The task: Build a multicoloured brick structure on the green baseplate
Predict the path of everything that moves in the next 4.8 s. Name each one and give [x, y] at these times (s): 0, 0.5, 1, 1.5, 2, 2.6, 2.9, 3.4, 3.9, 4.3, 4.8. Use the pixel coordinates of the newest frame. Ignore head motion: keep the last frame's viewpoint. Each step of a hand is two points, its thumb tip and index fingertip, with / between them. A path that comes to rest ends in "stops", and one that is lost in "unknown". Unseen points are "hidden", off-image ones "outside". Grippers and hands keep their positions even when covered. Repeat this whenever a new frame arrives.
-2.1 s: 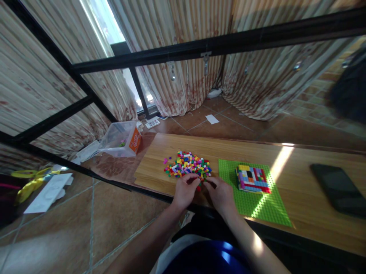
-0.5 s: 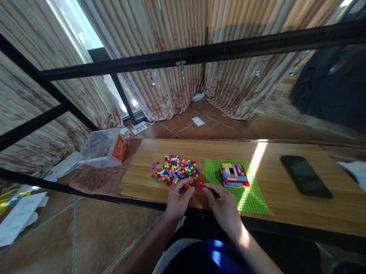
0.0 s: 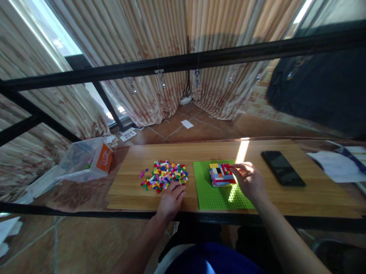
red brick: [230, 168] [221, 165] [221, 165] [221, 165] [220, 166] [220, 166] [220, 166] [220, 166] [220, 166] [220, 166] hidden
lime green brick: hidden hidden hidden hidden hidden hidden hidden hidden [185, 186] [191, 191] [220, 182]
yellow brick: hidden hidden hidden hidden hidden hidden hidden hidden [183, 188] [186, 190] [189, 194]
left hand: [183, 191]/[187, 189] [182, 188]/[186, 185] [182, 188]/[186, 185] [182, 189]/[186, 185] [183, 191]/[189, 188] [155, 176]/[154, 168] [156, 175]/[158, 168] [161, 179]/[167, 169] [182, 190]/[188, 180] [186, 192]/[190, 185] [188, 195]/[193, 190]
right hand: [231, 167]/[230, 169] [225, 163]/[222, 165] [224, 164]/[222, 165] [225, 164]/[222, 166] [226, 165]/[225, 162] [207, 207]/[203, 206] [206, 206]/[203, 205] [205, 203]/[202, 201] [187, 188]/[185, 183] [192, 190]/[190, 187] [220, 184]/[220, 180]

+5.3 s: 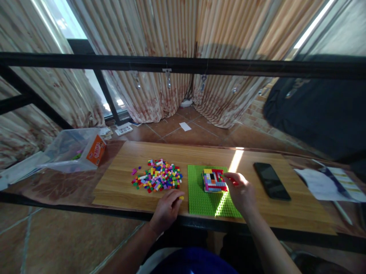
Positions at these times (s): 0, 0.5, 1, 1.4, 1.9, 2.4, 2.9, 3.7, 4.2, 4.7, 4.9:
lime green brick: [224, 177] [214, 171] hidden hidden hidden hidden hidden hidden hidden hidden hidden
left hand: [181, 199]/[186, 196] [181, 200]/[186, 196] [182, 201]/[187, 196] [182, 201]/[187, 196] [181, 200]/[186, 196] [179, 197]/[183, 192] [179, 196]/[183, 193] [173, 189]/[176, 183] [164, 168]/[168, 169] [178, 184]/[178, 182] [180, 186]/[180, 186]
right hand: [225, 178]/[223, 177] [216, 172]/[212, 173] [221, 168]/[219, 167] [214, 168]/[213, 172] [214, 169]/[213, 172] [188, 194]/[185, 190] [183, 195]/[180, 196] [184, 192]/[183, 188] [184, 192]/[182, 189] [181, 186]/[180, 182] [181, 186]/[179, 185]

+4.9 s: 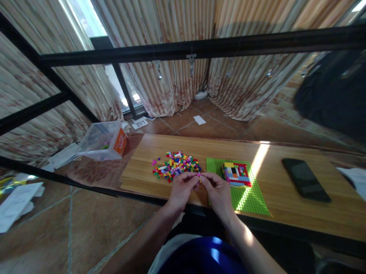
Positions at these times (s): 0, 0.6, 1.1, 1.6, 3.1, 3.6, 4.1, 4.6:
magenta brick: [199, 175] [193, 185] [190, 184] stops
left hand: [201, 177]/[200, 177] [194, 186]/[195, 187] [189, 186]/[193, 184] [189, 186]/[193, 184] [189, 185]/[193, 185] [189, 186]/[194, 185] [183, 184]/[187, 183] [176, 180]/[178, 175]
right hand: [202, 177]/[199, 176] [205, 181]/[203, 180] [201, 170]/[199, 169] [200, 170]/[197, 170] [242, 162]/[242, 162] [239, 164]/[240, 166] [241, 165]/[241, 165] [258, 173]/[253, 170]

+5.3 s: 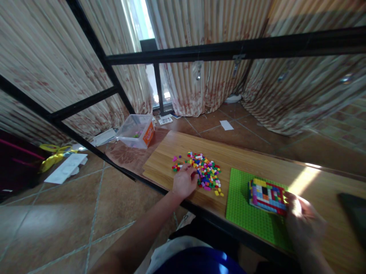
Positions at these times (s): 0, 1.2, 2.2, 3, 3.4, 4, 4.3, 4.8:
small dark blue brick: hidden [241, 203] [280, 189] [277, 187] [277, 187] hidden hidden hidden
left hand: [196, 175]/[198, 173] [242, 205]/[237, 203] [230, 207]/[227, 209] [231, 207]/[227, 210] [232, 208]/[229, 210] [230, 211]/[231, 215] [227, 211]/[230, 216] unknown
right hand: [290, 197]/[289, 197] [246, 209]/[242, 202] [282, 189]/[275, 187] [279, 186]/[272, 181] [279, 187]/[273, 181] [288, 194]/[277, 195] [286, 194]/[275, 195] [286, 195]/[274, 196]

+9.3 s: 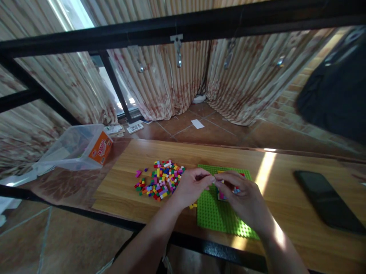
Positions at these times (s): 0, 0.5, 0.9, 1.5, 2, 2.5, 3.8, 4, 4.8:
white brick: [214, 180] [229, 177] [220, 178] [219, 180] stops
left hand: [215, 179]/[214, 183] [214, 180]/[217, 177] [215, 184]/[221, 178] [214, 187]/[221, 178] [216, 190]/[223, 182] [217, 193]/[222, 181] [218, 198]/[221, 181] [219, 199]/[220, 181] [215, 197]/[219, 184]
right hand: [217, 182]/[211, 178] [233, 179]/[229, 178] [223, 180]/[222, 182] [220, 182]/[219, 183] [223, 184]/[219, 183] [224, 182]/[221, 180] [224, 180]/[219, 178] [223, 180]/[219, 179] [228, 180]/[224, 178]

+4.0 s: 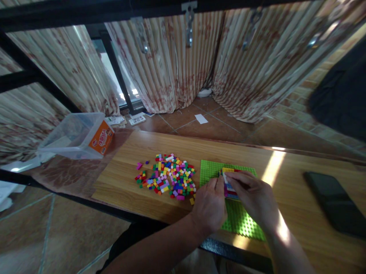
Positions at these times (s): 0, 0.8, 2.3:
left hand: [222, 196]/[224, 178] [218, 194]/[223, 182] [163, 162]/[162, 163]

